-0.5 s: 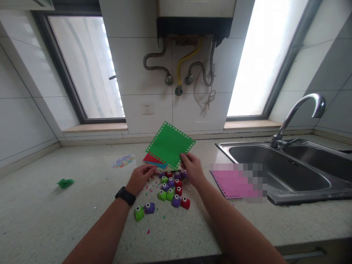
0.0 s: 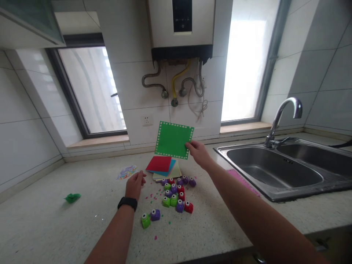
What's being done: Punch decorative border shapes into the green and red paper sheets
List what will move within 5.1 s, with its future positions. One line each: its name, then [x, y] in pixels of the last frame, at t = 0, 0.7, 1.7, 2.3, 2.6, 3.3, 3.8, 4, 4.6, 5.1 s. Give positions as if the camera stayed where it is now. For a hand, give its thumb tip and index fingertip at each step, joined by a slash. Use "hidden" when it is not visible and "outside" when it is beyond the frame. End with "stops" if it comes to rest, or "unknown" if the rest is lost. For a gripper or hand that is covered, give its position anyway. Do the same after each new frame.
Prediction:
green paper sheet with punched border: [174, 140] [169, 128] [178, 121] [174, 132] [159, 158] [159, 166] [174, 142] [180, 137] stops
left hand: [143, 170]/[146, 177] [147, 175]/[149, 184] [148, 176]/[149, 184] [148, 176]/[151, 175] [156, 177]/[157, 174] [149, 174]/[150, 180] [148, 172]/[156, 179] [149, 173]/[157, 180] [152, 174]/[158, 182] [152, 174]/[158, 183]
right hand: [185, 143]/[186, 147] [183, 127]/[189, 133] [185, 134]/[186, 136] [178, 146]/[180, 148] [167, 171]/[167, 171] [174, 176]/[178, 179] [180, 159]/[181, 162] [183, 156]/[183, 158] stops

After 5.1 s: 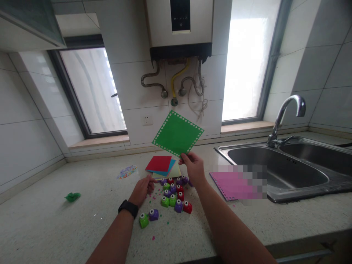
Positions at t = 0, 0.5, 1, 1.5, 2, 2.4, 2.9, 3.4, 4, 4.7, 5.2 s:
green paper sheet with punched border: [178, 134] [177, 133] [178, 133] [171, 144] [157, 172] [173, 164] [233, 181] [231, 183] [216, 169] stops
left hand: [151, 174]/[157, 183] [152, 174]/[157, 184] [152, 175]/[157, 184] [148, 173]/[155, 179] [152, 179]/[153, 175] [148, 176]/[155, 180] [153, 178]/[158, 183] [154, 179]/[160, 185] [154, 178]/[160, 184] [141, 173]/[150, 177] [154, 220]/[149, 192]
right hand: [181, 154]/[182, 156] [181, 154]/[182, 156] [182, 154]/[182, 155] [180, 158]/[182, 162] [173, 177]/[177, 180] [189, 163]/[187, 165] [248, 179]/[245, 181] [247, 180]/[247, 178] [224, 194]/[222, 182] [212, 178]/[211, 168] [183, 209]/[188, 185]

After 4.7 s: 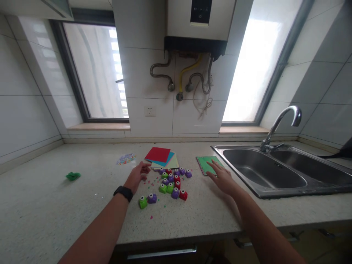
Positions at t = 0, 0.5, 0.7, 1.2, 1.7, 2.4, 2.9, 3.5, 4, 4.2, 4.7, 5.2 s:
red paper sheet: [158, 154] [158, 154] [158, 154] [158, 154] [158, 154] [158, 154] [159, 149] [166, 143] [177, 148] [181, 141] [173, 142] [177, 142]
plain light pink paper sheet: hidden hidden hidden hidden hidden hidden [169, 157] [179, 154] [183, 163] [182, 159] [162, 136] [160, 144]
red craft punch: [183, 194] [183, 193] [182, 188] stops
green craft punch: [143, 202] [146, 200] [147, 196] [148, 189] [149, 182] stops
purple craft punch: [152, 198] [153, 198] [153, 189] [157, 181] stops
bunch of colorful craft punches: [172, 181] [172, 181] [169, 180] [169, 178] [170, 178] [171, 172] stops
left hand: [144, 161]/[151, 165] [153, 203]/[150, 178] [156, 190]/[155, 170] [154, 177]/[151, 162] [143, 173]/[142, 166] [148, 154]/[142, 151] [149, 156]/[149, 154] [155, 153]/[155, 152] [156, 155]/[157, 159] [151, 154]/[153, 158] [156, 155]/[157, 153] [156, 154]/[155, 158]
right hand: [208, 172]/[208, 164] [180, 196]/[186, 176] [176, 192]/[182, 173] [177, 193]/[181, 167] [182, 182]/[185, 166] [189, 155]/[185, 153] [187, 155]/[184, 154] [185, 156]/[182, 156] [183, 156]/[184, 152] [184, 151]/[182, 151] [179, 151]/[176, 150] [182, 151]/[180, 149]

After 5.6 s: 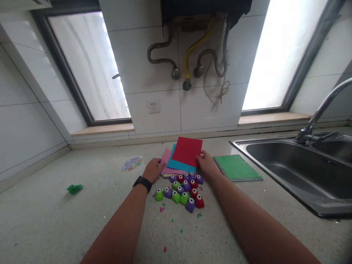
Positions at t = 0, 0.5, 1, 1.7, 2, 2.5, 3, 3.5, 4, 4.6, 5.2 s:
red paper sheet: [187, 151] [184, 154] [184, 151] [165, 177] [166, 189] [160, 182] [155, 178] [153, 175] [150, 173] [150, 173] [151, 176]
red craft punch: [200, 201] [200, 201] [200, 201] [200, 201] [200, 201] [200, 201] [200, 201] [201, 200] [202, 197] [184, 177] [182, 182]
left hand: [165, 163]/[165, 163] [166, 164]/[165, 166] [159, 158]/[160, 153] [161, 192]/[161, 202] [161, 198]/[159, 208] [162, 194]/[156, 218] [161, 190]/[163, 209] [160, 190]/[163, 205] [157, 188]/[162, 201] [157, 189]/[161, 202] [161, 192]/[162, 208]
right hand: [195, 156]/[194, 153] [195, 155]/[192, 154] [199, 153]/[195, 152] [185, 179]/[185, 181] [186, 177]/[185, 181] [193, 171]/[193, 177] [191, 184]/[195, 188] [202, 204]/[204, 200] [202, 203]/[202, 198] [184, 178]/[184, 175] [176, 192]/[182, 177]

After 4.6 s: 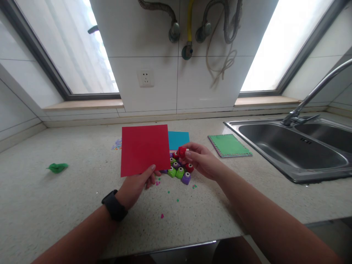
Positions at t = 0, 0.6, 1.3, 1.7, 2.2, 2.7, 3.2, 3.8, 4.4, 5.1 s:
red craft punch: [183, 153] [181, 157] [180, 157] [180, 158] [180, 158] [178, 159] [174, 166] [173, 165] [170, 169] [171, 168]
left hand: [154, 164]/[158, 177] [158, 167]/[159, 182] [158, 169]/[156, 185] [159, 169]/[155, 185] [159, 168]/[155, 185] [159, 170]/[158, 183] [160, 170]/[157, 183] [162, 170]/[160, 183] [159, 169]/[157, 182] [159, 168]/[157, 182]
right hand: [184, 152]/[183, 150] [175, 166]/[181, 153] [175, 166]/[180, 154] [175, 167]/[179, 155] [174, 167]/[179, 155] [174, 166]/[175, 157] [172, 168]/[170, 165] [173, 163]/[173, 167] [169, 170]/[169, 169] [169, 169]/[168, 169]

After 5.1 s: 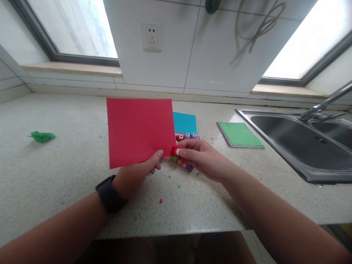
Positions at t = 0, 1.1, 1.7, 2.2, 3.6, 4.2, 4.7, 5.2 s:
red craft punch: [177, 151] [176, 153] [176, 153] [176, 154] [177, 160] [178, 159] [177, 158] [179, 155]
left hand: [162, 150]/[158, 165] [162, 151]/[158, 164] [162, 151]/[157, 164] [163, 151]/[158, 165] [173, 166]/[169, 160] [166, 156]/[166, 154] [166, 155]/[167, 158] [164, 153]/[167, 167]
right hand: [176, 152]/[174, 152] [174, 155]/[173, 155] [174, 155]/[174, 155] [173, 155]/[175, 156] [170, 174]/[181, 160] [172, 171]/[182, 158] [172, 174]/[181, 159] [175, 165]/[182, 155]

